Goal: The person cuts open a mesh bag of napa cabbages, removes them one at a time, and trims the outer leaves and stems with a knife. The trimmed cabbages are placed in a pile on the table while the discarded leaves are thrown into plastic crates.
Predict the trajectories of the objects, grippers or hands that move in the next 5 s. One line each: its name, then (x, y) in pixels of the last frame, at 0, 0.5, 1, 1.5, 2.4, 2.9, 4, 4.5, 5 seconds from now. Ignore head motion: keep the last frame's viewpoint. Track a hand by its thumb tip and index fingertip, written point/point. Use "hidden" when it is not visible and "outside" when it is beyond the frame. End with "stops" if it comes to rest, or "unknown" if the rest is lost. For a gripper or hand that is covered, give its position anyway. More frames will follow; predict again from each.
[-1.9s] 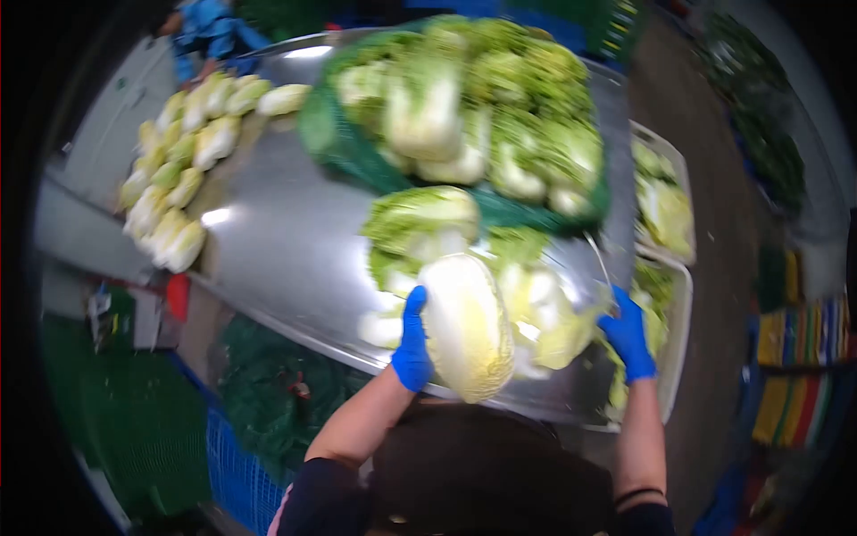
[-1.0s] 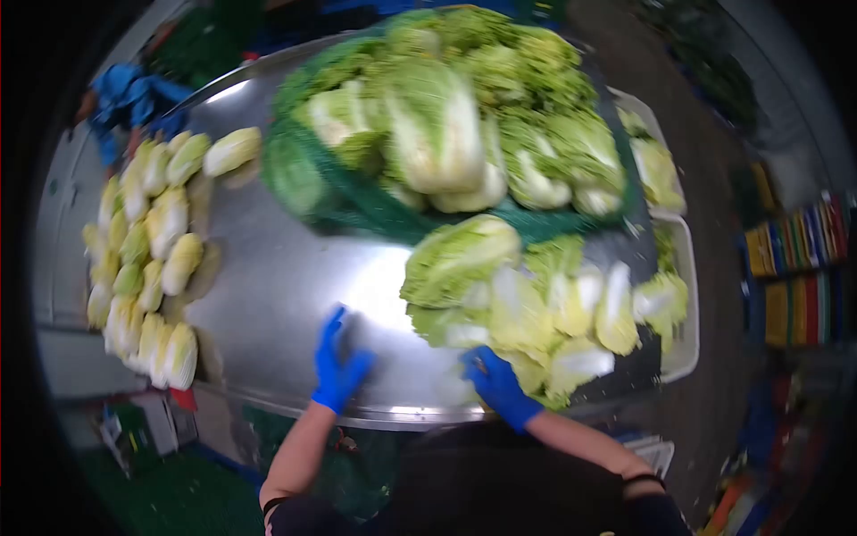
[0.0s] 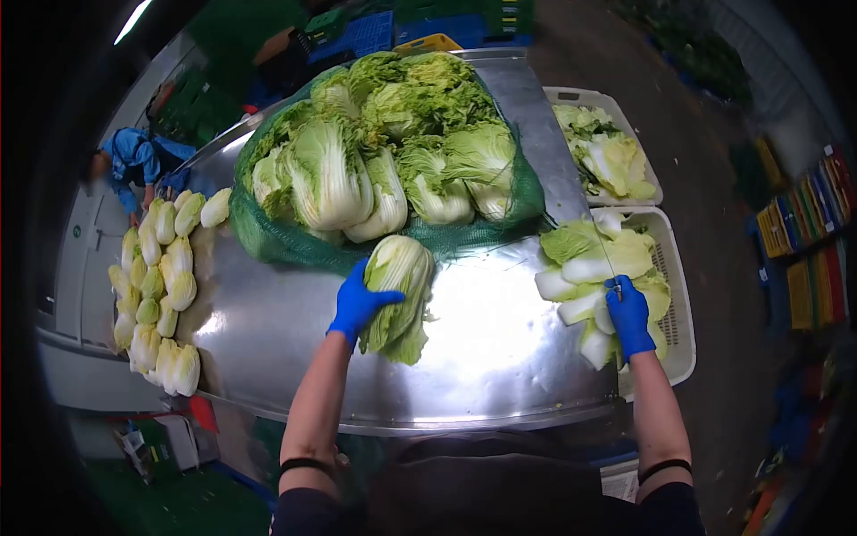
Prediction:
curved knife: (612, 275) (523, 345) (522, 354) (513, 345) (493, 326) (483, 266) (478, 279) (501, 284) (491, 308)
small green napa cabbage: (396, 292) (465, 341) (463, 341) (464, 340) (456, 330) (458, 312) (457, 304) (447, 348) (443, 334)
left hand: (403, 298)/(379, 262) (468, 368)/(458, 318) (468, 364)/(459, 315) (466, 366)/(455, 316) (430, 320)/(424, 295) (434, 367)/(421, 338) (466, 333)/(440, 279) (388, 331)/(425, 313) (405, 322)/(428, 306)
right hand: (608, 294)/(608, 289) (526, 371)/(525, 365) (518, 362)/(525, 360) (506, 347)/(511, 333) (468, 335)/(478, 302) (471, 303)/(479, 282) (482, 326)/(487, 285) (491, 338)/(493, 320) (496, 357)/(496, 323)

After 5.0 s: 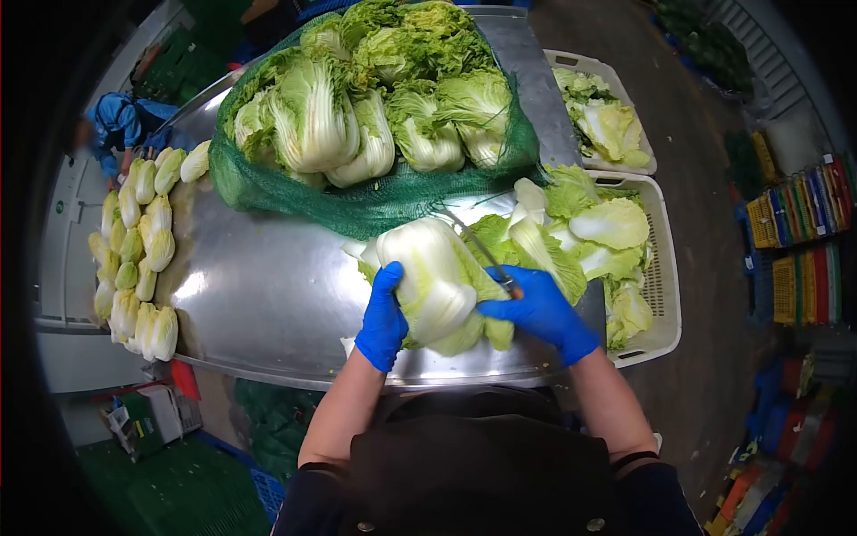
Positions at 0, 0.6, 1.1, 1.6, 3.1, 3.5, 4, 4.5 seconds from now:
curved knife: (482, 252) (493, 264) (549, 249) (505, 293) (500, 255) (502, 252) (522, 226) (495, 276)
small green napa cabbage: (428, 281) (424, 266) (453, 311) (424, 260) (422, 264) (425, 272) (462, 294) (417, 286)
left hand: (389, 265)/(414, 250) (386, 263)/(410, 241) (389, 288)/(443, 259) (381, 255)/(406, 235) (370, 267)/(405, 237) (373, 265)/(403, 244) (416, 280)/(438, 267) (353, 296)/(427, 230)
right hand: (486, 304)/(487, 269) (479, 314)/(497, 263) (546, 226)/(523, 225) (474, 306)/(488, 256) (464, 319)/(480, 265) (477, 324)/(478, 316) (509, 271)/(497, 280) (477, 326)/(471, 284)

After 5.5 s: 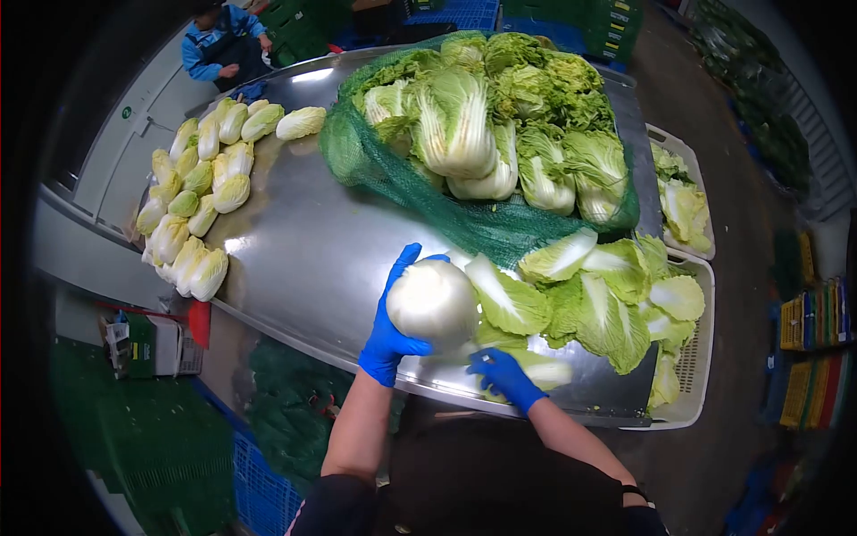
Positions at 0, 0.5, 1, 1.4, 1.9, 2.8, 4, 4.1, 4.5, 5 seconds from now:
curved knife: hidden hidden hidden (536, 285) (520, 175) (596, 345) (597, 361) hidden hidden hidden
small green napa cabbage: (433, 306) (373, 284) (261, 209) (254, 179) stops
large napa cabbage: (453, 123) (453, 123) (453, 123) (453, 123) (455, 121) (541, 311) (568, 301) (565, 297) (568, 309) (591, 318)
bunch of loose cabbage leaves: (569, 306) (653, 277) (666, 303) stops
left hand: (435, 351)/(416, 246) (314, 270)/(338, 253) (222, 198)/(234, 189) (258, 160)/(270, 152) (424, 135)/(419, 135) (530, 344)/(559, 288) (577, 339)/(593, 279) (582, 329)/(592, 271) (582, 340)/(597, 281) (580, 355)/(566, 288)
right hand: (480, 359)/(474, 359) (635, 305)/(632, 307) (592, 301)/(583, 300) (547, 304)/(547, 302) (502, 171)/(511, 166) (583, 304)/(570, 318) (593, 360)/(597, 361) (594, 353)/(597, 355) (592, 357)/(593, 359) (631, 351)/(655, 306)

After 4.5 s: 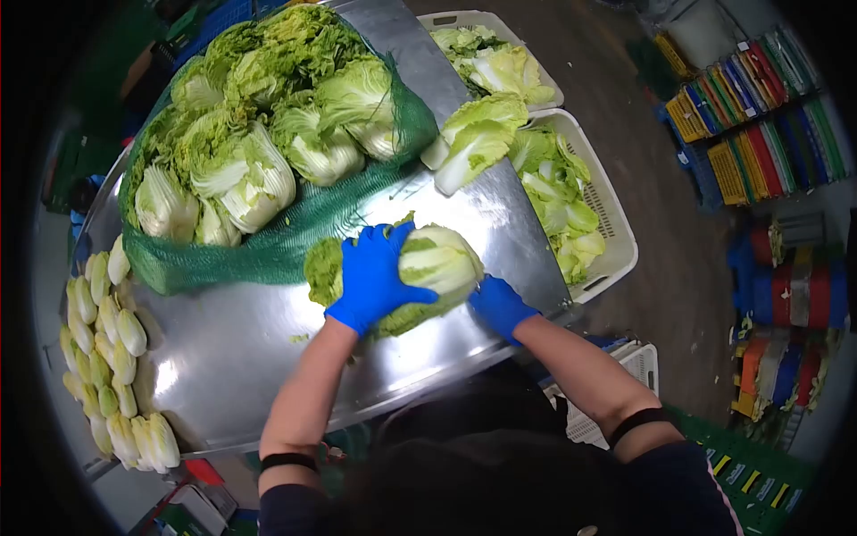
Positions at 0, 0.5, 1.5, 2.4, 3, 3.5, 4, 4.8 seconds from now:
curved knife: hidden hidden hidden (423, 245) (490, 233) (514, 241) (422, 253) (455, 308)
large napa cabbage: (406, 272) (428, 275) (409, 284) (410, 296) (437, 281) (304, 315) (308, 340) (387, 310)
bunch of large green cabbage leaves: hidden hidden hidden (419, 234) (419, 234) (427, 268) (455, 229) (481, 168)
left hand: (435, 300)/(413, 230) (434, 328)/(369, 276) (405, 291)/(357, 255) (432, 307)/(387, 255) (465, 309)/(415, 247) (246, 357)/(241, 306) (237, 367)/(258, 316) (413, 330)/(357, 278)
right hand: (473, 291)/(478, 289) (494, 285)/(489, 224) (478, 254)/(485, 242) (422, 287)/(424, 250) (468, 265)/(466, 253) (497, 268)/(505, 262) (414, 269)/(412, 249) (444, 313)/(444, 304)

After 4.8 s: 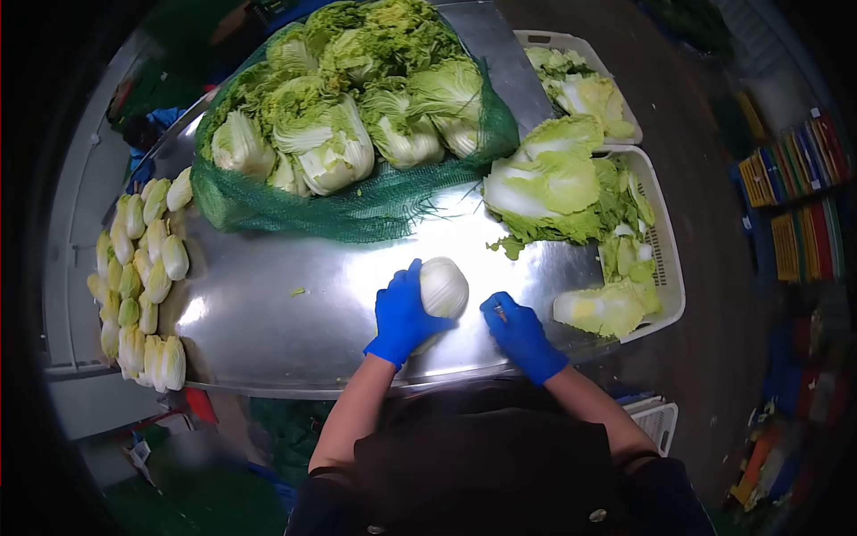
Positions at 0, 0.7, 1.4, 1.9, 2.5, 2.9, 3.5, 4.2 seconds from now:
curved knife: (499, 311) (476, 299) (413, 267) (437, 274) (457, 236) (440, 287) (452, 246) hidden
large napa cabbage: (434, 297) (434, 292) (426, 304) (413, 311) (428, 288) (418, 325) (394, 298) (246, 332)
bunch of pale cabbage leaves: hidden hidden hidden (436, 244) (436, 244) (436, 244) (436, 244) (506, 230)
left hand: (453, 322)/(414, 260) (446, 317)/(417, 259) (434, 310)/(400, 261) (391, 295)/(388, 279) (446, 325)/(397, 268) (409, 290)/(411, 279) (398, 324)/(374, 271) (213, 348)/(228, 313)
right hand: (488, 313)/(489, 305) (472, 304)/(480, 301) (465, 306)/(459, 259) (432, 307)/(440, 280) (450, 279)/(453, 266) (436, 333)/(436, 299) (444, 272)/(439, 262) (516, 256)/(518, 257)

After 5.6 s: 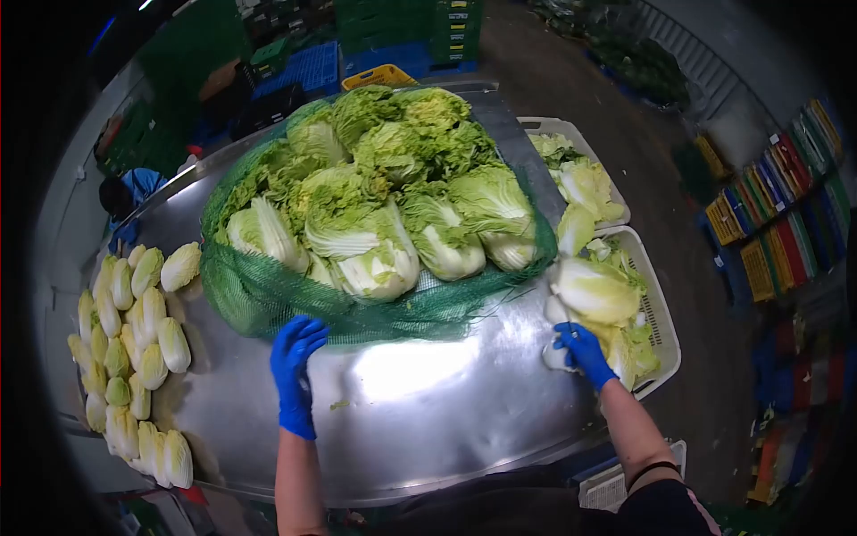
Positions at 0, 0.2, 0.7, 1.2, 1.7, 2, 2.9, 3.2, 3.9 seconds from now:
curved knife: hidden (622, 291) (552, 230) (558, 254) (561, 324) (570, 338) (579, 398) (577, 396) (571, 392)
napa cabbage with browned stem: (495, 214) (495, 214) (498, 207) (540, 236) (512, 362) (519, 379) (525, 396) (521, 392) (520, 391)
bunch of pale cabbage leaves: (596, 306) (638, 317) (627, 333) stops
left hand: (299, 341)/(301, 316) (398, 271)/(399, 252) (498, 171)/(465, 185) (542, 230)/(511, 202) (474, 395)/(438, 379) (527, 387)/(492, 353) (534, 428)/(520, 376) (531, 423)/(518, 373) (525, 420)/(515, 367)
right hand: (565, 334)/(559, 330) (608, 307)/(603, 308) (539, 237)/(558, 216) (555, 272)/(552, 271) (541, 334)/(553, 306) (551, 372)/(551, 371) (576, 406)/(576, 398) (574, 401)/(575, 396) (568, 399)/(571, 393)

